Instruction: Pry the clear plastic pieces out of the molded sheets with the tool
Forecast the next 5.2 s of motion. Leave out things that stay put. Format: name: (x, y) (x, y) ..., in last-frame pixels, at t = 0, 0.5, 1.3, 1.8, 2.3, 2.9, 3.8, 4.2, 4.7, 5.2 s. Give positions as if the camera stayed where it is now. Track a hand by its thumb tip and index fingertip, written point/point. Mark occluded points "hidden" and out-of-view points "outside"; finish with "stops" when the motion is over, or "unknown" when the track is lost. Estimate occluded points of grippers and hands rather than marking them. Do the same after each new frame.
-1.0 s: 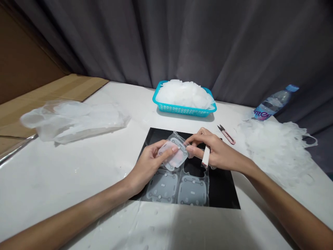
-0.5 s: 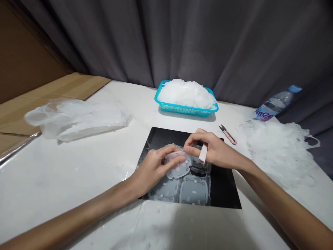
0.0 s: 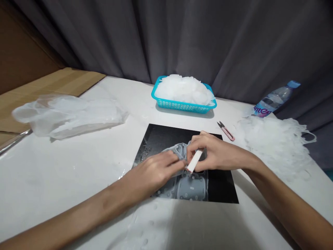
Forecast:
clear plastic piece: (176, 165) (175, 159) (171, 160) (171, 159) (174, 164) (175, 155) stops
flat white prying tool: (195, 161) (195, 148) (193, 160) (192, 163) (194, 163) (203, 153) (200, 152) stops
left hand: (180, 166)/(186, 171) (178, 159)/(181, 160) (182, 153)/(181, 154) (180, 150)/(177, 153) (178, 171)/(185, 174) (174, 144)/(173, 145) stops
right hand: (189, 170)/(192, 168) (192, 146)/(193, 148) (184, 158)/(187, 160) (186, 157)/(187, 160) (188, 157)/(189, 159) (185, 148)/(184, 144) (186, 148)/(186, 150) (187, 146)/(186, 148) stops

